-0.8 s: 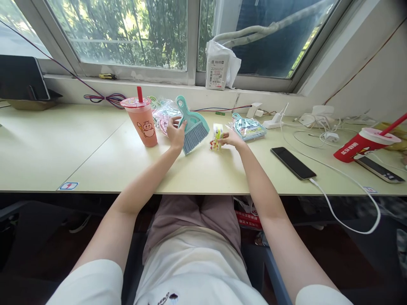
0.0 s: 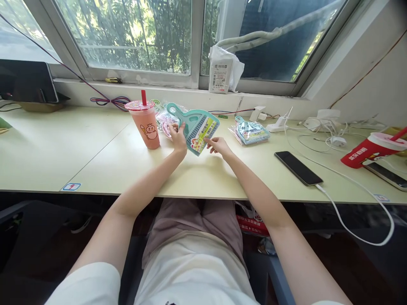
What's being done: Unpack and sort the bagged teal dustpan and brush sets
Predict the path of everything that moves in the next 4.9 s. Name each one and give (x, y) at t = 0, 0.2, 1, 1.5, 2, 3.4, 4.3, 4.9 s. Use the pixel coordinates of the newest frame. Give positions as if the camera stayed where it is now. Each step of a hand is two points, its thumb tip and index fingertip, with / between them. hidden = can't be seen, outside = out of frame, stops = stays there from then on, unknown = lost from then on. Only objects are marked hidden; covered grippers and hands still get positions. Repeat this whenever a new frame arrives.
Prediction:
teal dustpan and brush set: (198, 127) (200, 128) (218, 124) (221, 125) (214, 128) (221, 126) (207, 136) (205, 132)
colorful paper label card: (203, 134) (205, 135) (225, 128) (227, 129) (222, 132) (227, 130) (214, 137) (212, 134)
clear plastic bag: (165, 118) (165, 118) (174, 118) (177, 123) (178, 123) (189, 127) (180, 121) (185, 118)
left hand: (182, 120)/(179, 125) (184, 118)/(183, 123) (178, 130)/(181, 130) (175, 130)/(181, 134) (184, 134)/(188, 131) (197, 137)/(198, 127) (183, 135)/(185, 131) (182, 126)/(186, 125)
right hand: (201, 138)/(207, 145) (203, 137)/(205, 136) (223, 134)/(225, 129) (226, 134)/(227, 130) (222, 135)/(224, 132) (225, 136)/(228, 132) (216, 140)/(216, 136) (214, 137)/(214, 134)

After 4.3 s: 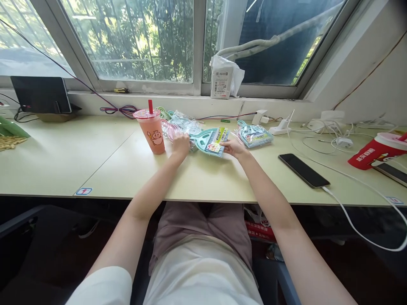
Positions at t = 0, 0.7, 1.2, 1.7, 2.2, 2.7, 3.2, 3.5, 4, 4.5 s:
teal dustpan and brush set: (211, 141) (208, 136) (214, 123) (210, 125) (218, 121) (212, 125) (217, 126) (219, 128) (213, 126) (220, 121)
colorful paper label card: (218, 141) (215, 138) (219, 131) (217, 131) (224, 131) (219, 133) (222, 137) (223, 139) (218, 137) (225, 130)
clear plastic bag: (185, 127) (191, 124) (201, 106) (204, 110) (210, 111) (211, 115) (218, 116) (221, 118) (216, 118) (223, 117)
left hand: (187, 139)/(189, 136) (186, 131)/(190, 130) (207, 130)/(202, 118) unknown
right hand: (219, 144)/(219, 140) (217, 141)/(218, 138) (215, 134)/(219, 133) (214, 135)/(217, 134) (219, 134)/(222, 132) (216, 135)/(220, 132) (230, 127)/(228, 126) (228, 128)/(229, 128) (219, 134)/(223, 125) (225, 132)/(231, 120)

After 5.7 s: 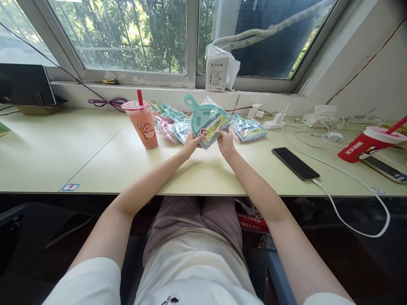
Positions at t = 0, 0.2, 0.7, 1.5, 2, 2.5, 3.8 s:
teal dustpan and brush set: (209, 120) (208, 122) (196, 120) (200, 125) (201, 124) (204, 126) (206, 120)
colorful paper label card: (214, 130) (213, 131) (201, 127) (203, 130) (204, 131) (206, 134) (206, 129)
clear plastic bag: (212, 118) (211, 121) (200, 127) (202, 128) (203, 127) (205, 129) (206, 123)
left hand: (207, 135)/(204, 130) (205, 136)/(202, 131) (188, 129)/(187, 126) (191, 134)/(192, 133) (194, 135)/(195, 135) (196, 137)/(196, 135) unknown
right hand: (216, 130)/(220, 121) (217, 129)/(218, 124) (224, 124)/(224, 119) (217, 128)/(222, 129) (217, 129)/(221, 129) (214, 130)/(217, 127) (218, 127)/(220, 124)

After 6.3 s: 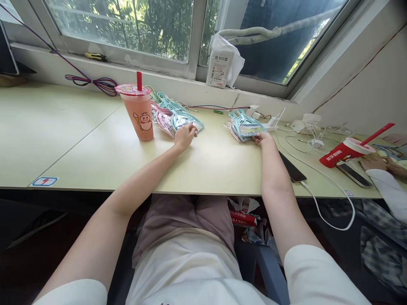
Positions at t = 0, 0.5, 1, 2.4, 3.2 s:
teal dustpan and brush set: (247, 125) (246, 125) (246, 123) (244, 122) (280, 99)
clear plastic bag: (247, 127) (246, 126) (246, 124) (243, 124) (279, 103)
stack of bagged teal dustpan sets: (244, 134) (244, 134) (244, 134) (244, 134) (249, 124)
left hand: (193, 129)/(198, 132) (193, 129)/(198, 132) (189, 135)/(194, 134) (192, 135)/(195, 137) (252, 142)/(256, 141)
right hand: (258, 132)/(255, 129) (263, 131)/(264, 133) (237, 130)/(239, 125) (243, 135)/(241, 128) (274, 118)/(277, 110)

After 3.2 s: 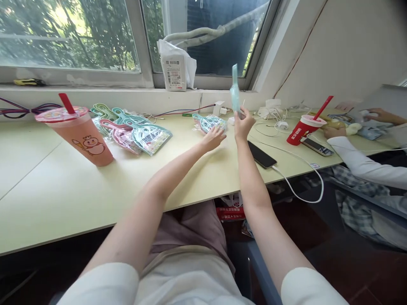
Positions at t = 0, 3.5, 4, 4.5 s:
teal dustpan and brush set: (235, 95) (189, 132) stops
clear plastic bag: (235, 98) (191, 134) stops
stack of bagged teal dustpan sets: (211, 125) (190, 141) (195, 141) (193, 140)
left hand: (221, 141)/(226, 139) (186, 145)/(171, 132) (190, 145)/(182, 129) (190, 143)/(178, 129)
right hand: (234, 113)/(235, 105) (197, 138)/(201, 135) (202, 142)/(202, 138) (198, 140)/(200, 137)

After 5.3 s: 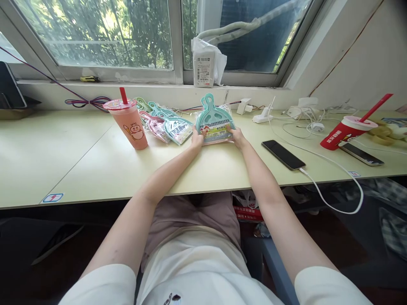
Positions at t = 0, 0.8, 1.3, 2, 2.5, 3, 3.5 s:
teal dustpan and brush set: (214, 121) (215, 124) (216, 124) (221, 122) (230, 120) stops
colorful paper label card: (216, 130) (217, 132) (218, 131) (224, 130) (231, 127) stops
clear plastic bag: (215, 124) (215, 127) (217, 127) (222, 125) (230, 122) stops
stack of bagged teal dustpan sets: (216, 131) (216, 134) (217, 134) (221, 132) (229, 129) stops
left hand: (205, 131)/(196, 124) (203, 132)/(199, 126) (203, 133)/(199, 126) (211, 131)/(203, 124) (217, 126)/(205, 121) (169, 126)/(167, 117) (179, 133)/(185, 127)
right hand: (225, 126)/(224, 126) (226, 123)/(226, 127) (223, 129)/(224, 127) (232, 128)/(233, 125) (241, 119)/(245, 113) (184, 144)/(180, 134) (181, 141)/(179, 139)

